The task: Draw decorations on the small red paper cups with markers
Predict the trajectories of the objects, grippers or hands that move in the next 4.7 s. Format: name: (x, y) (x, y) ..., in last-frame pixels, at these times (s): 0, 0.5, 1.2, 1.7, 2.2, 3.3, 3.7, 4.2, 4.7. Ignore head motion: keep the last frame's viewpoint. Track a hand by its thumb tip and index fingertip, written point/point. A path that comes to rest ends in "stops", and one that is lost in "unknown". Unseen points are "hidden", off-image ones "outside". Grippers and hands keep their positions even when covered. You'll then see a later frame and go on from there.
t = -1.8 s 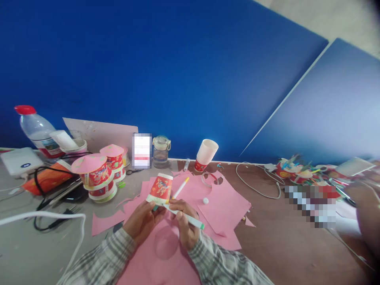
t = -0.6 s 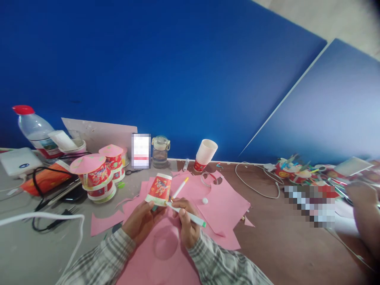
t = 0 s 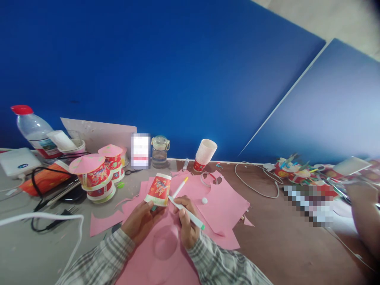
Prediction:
right hand: (184, 209)/(174, 204) (178, 215)/(170, 207) (177, 211)/(171, 205) stops

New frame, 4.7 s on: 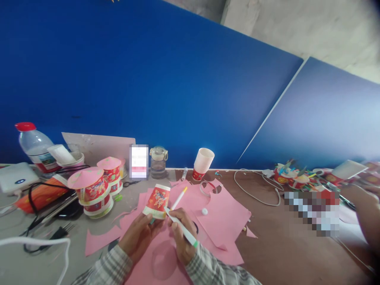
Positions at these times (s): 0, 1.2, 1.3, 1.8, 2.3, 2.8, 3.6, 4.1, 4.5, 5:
white marker with green end: (182, 227) (182, 226) (181, 226) (182, 224) (182, 217) (175, 222) (177, 217) (185, 204) (185, 198) (185, 200)
right hand: (176, 222)/(169, 216) (177, 224)/(170, 212) (177, 224)/(170, 212) (178, 222)/(174, 208) (172, 217)/(177, 202) (166, 223)/(172, 206) (173, 217)/(170, 205) (179, 208)/(182, 191) (188, 202)/(180, 189) (186, 201)/(179, 195)

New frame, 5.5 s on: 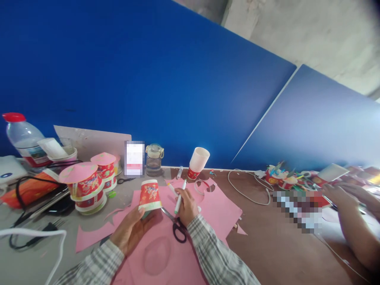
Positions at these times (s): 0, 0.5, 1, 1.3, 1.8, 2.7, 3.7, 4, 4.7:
white marker with green end: (180, 199) (179, 198) (177, 200) (177, 199) (177, 199) (173, 199) (193, 193) (193, 195) (181, 209)
white marker with yellow end: (179, 196) (176, 194) (177, 198) (177, 197) (172, 201) (172, 202) (178, 188) (187, 188) (176, 205)
right hand: (179, 198)/(174, 191) (181, 199)/(174, 189) (177, 199)/(172, 192) (177, 199)/(171, 193) (174, 201)/(172, 191) (168, 202)/(167, 192) (182, 190)/(184, 187) (188, 189)/(184, 188) (174, 206)/(172, 202)

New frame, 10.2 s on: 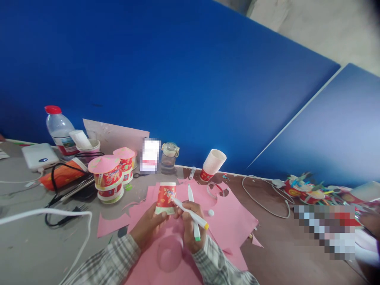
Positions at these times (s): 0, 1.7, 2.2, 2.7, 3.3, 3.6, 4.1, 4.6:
white marker with green end: (194, 215) (196, 212) (196, 211) (195, 211) (196, 211) (195, 211) (197, 209) (196, 208)
white marker with yellow end: (191, 213) (193, 210) (193, 208) (192, 208) (193, 208) (191, 209) (194, 207) (192, 205)
right hand: (187, 214)/(183, 206) (189, 211)/(185, 204) (189, 209)/(184, 203) (187, 208)/(183, 203) (189, 209)/(185, 203) (187, 209)/(183, 205) (191, 206)/(185, 203) (188, 204)/(184, 202)

